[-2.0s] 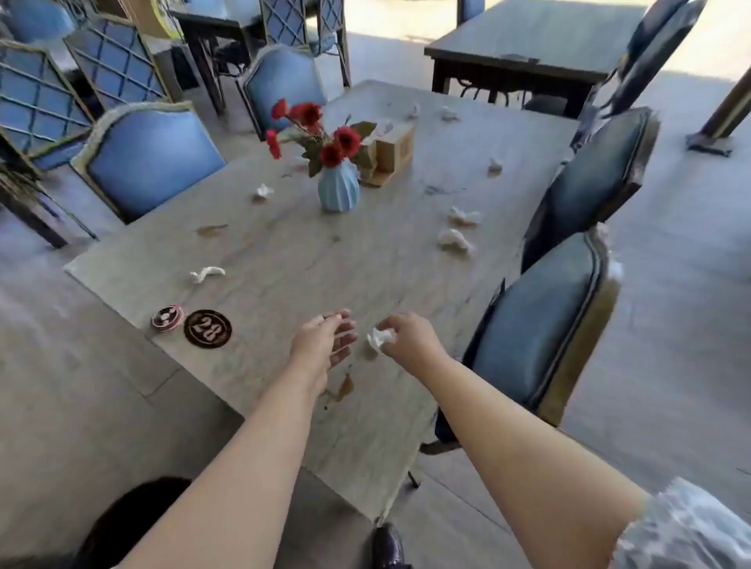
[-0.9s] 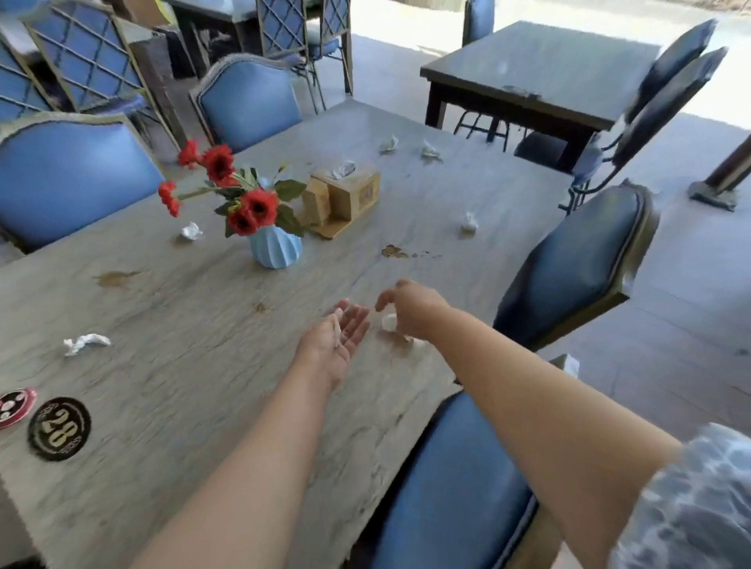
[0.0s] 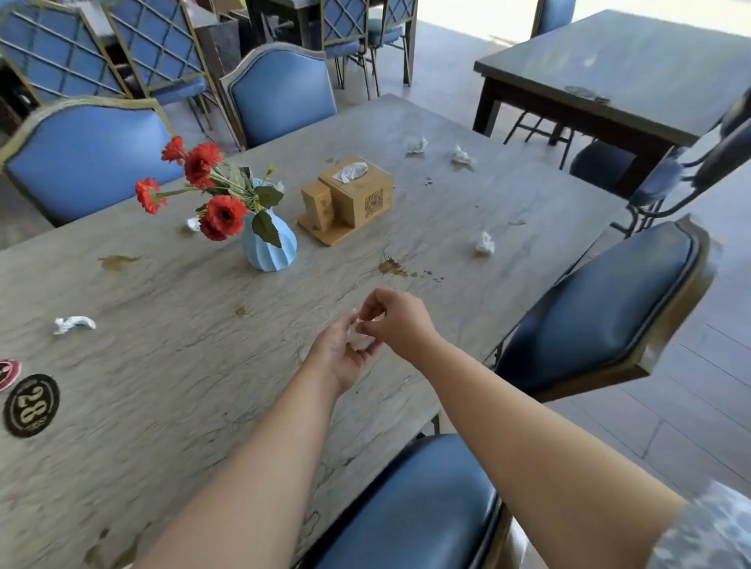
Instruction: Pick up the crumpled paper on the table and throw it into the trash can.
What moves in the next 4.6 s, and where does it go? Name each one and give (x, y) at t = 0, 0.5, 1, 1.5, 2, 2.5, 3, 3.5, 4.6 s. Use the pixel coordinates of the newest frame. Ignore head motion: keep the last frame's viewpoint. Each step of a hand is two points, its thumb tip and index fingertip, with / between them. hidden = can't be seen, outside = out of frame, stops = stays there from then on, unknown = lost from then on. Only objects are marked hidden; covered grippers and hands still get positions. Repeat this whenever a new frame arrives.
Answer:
crumpled white paper: (356, 341) (371, 321) (404, 298) (436, 245) (433, 240) (372, 261) (273, 330) hidden outside
crumpled white paper: hidden (403, 320) (419, 274) hidden hidden hidden hidden hidden hidden
crumpled white paper: (485, 244) (485, 244) (485, 244) (476, 242) (450, 211) hidden hidden hidden hidden
left hand: (364, 314)/(370, 317) (366, 301)/(371, 294) (385, 263)/(407, 264) (430, 226)/(440, 226) (423, 221)/(433, 220) (369, 244)/(372, 236) (289, 316)/(284, 290) outside/(28, 470) outside
right hand: (360, 324)/(363, 315) (410, 315)/(394, 316) (406, 277)/(409, 273) (486, 243)/(470, 234) (452, 210)/(449, 199) (387, 253)/(384, 255) (297, 301)/(241, 318) (69, 479)/(13, 526) outside

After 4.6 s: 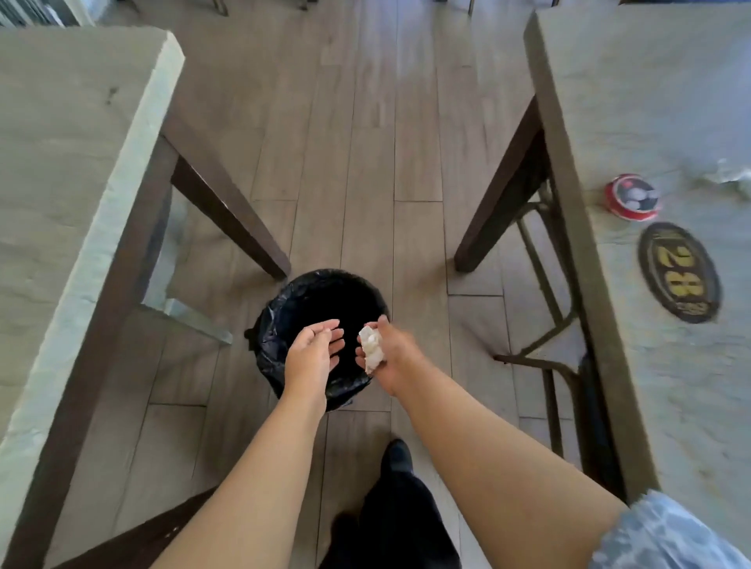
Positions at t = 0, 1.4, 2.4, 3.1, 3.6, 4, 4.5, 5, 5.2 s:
twisted white paper: (730, 176) (730, 176) outside outside outside outside outside outside outside
left hand: (326, 334)/(339, 325) (681, 128)/(711, 120) outside outside outside outside outside outside outside
right hand: (379, 318)/(362, 330) outside outside outside outside outside outside outside outside

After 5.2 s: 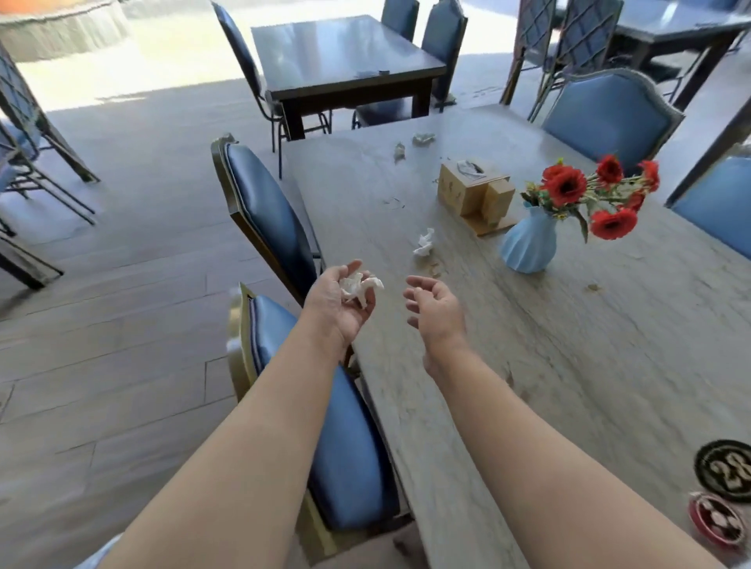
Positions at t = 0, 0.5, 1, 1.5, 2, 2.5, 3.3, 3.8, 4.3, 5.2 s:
twisted white paper: (358, 287) (310, 268) (299, 220) (358, 214) (361, 201) (319, 135) (348, 117) (372, 127) (384, 116) (399, 118)
crumpled white paper: (424, 244) (424, 244) (424, 244) (430, 231) (398, 209) (338, 146) hidden hidden hidden hidden
crumpled white paper: (399, 151) (399, 151) (399, 151) (399, 151) (399, 151) (399, 151) (399, 147) (410, 171) (402, 137) hidden
left hand: (353, 271)/(362, 265) (302, 248)/(309, 244) (308, 205)/(313, 204) (368, 206)/(371, 205) (373, 194)/(376, 193) (339, 129)/(336, 133) (361, 116)/(360, 119) (384, 125)/(386, 130) (399, 115)/(395, 119) (412, 118)/(413, 120)
right hand: (420, 291)/(408, 281) (376, 278)/(368, 265) (360, 231)/(361, 220) (406, 241)/(412, 222) (391, 195)/(391, 197) (329, 130)/(330, 130) (377, 132)/(383, 129) (398, 150)/(397, 148) (388, 114)/(391, 111) (419, 128)/(424, 125)

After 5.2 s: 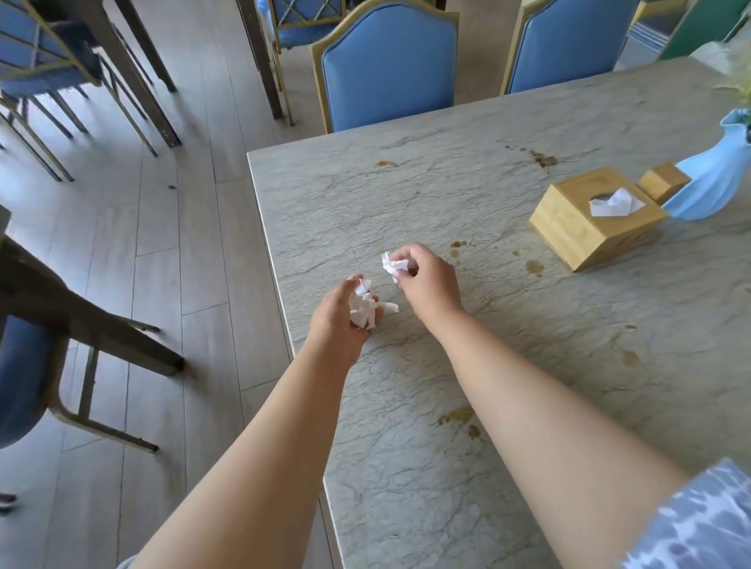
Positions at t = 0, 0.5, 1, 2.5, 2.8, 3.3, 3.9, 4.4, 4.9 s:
twisted white paper: (364, 307) (403, 311) (513, 320) outside outside outside outside outside (748, 249)
crumpled white paper: (394, 265) (419, 310) hidden hidden hidden hidden hidden hidden hidden
left hand: (363, 281)/(367, 280) (408, 286)/(420, 286) (555, 313)/(548, 307) outside outside outside outside outside outside
right hand: (401, 272)/(393, 262) (416, 311)/(425, 309) (610, 320)/(599, 321) outside outside outside outside outside outside

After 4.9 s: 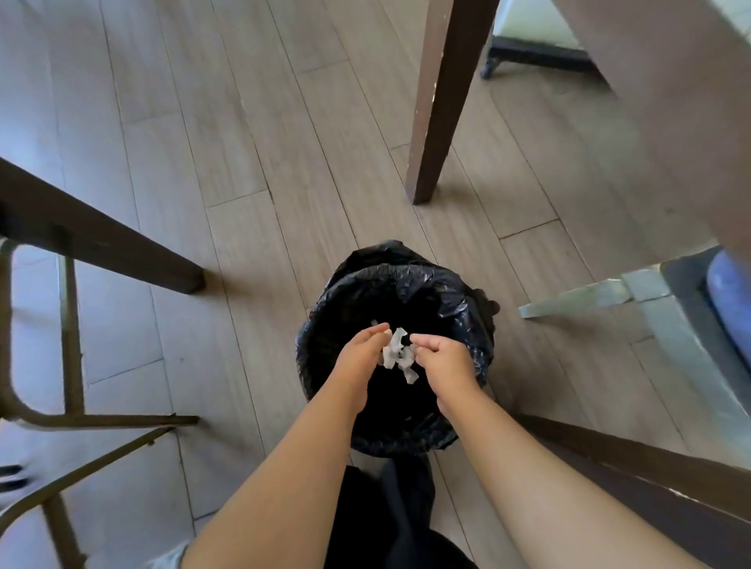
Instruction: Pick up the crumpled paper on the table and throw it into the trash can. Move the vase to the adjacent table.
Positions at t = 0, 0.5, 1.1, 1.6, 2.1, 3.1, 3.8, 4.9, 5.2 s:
twisted white paper: (398, 353) (371, 337) (371, 337) (371, 337) (371, 337) hidden hidden hidden hidden
left hand: (393, 331)/(395, 325) (379, 232)/(385, 224) outside unknown
right hand: (418, 350)/(408, 338) (467, 249)/(446, 231) outside unknown

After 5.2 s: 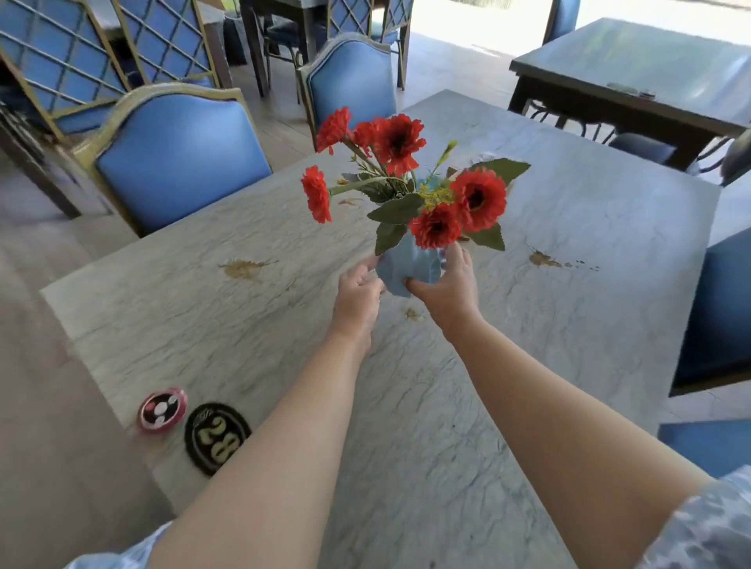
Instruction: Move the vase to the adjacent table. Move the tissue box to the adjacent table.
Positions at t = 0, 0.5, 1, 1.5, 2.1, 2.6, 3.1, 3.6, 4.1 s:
blue vase with red flowers: (408, 265) (252, 522) hidden hidden hidden outside outside outside hidden
left hand: (386, 281)/(397, 256) outside unknown
right hand: (404, 279)/(435, 239) outside/(281, 472) unknown

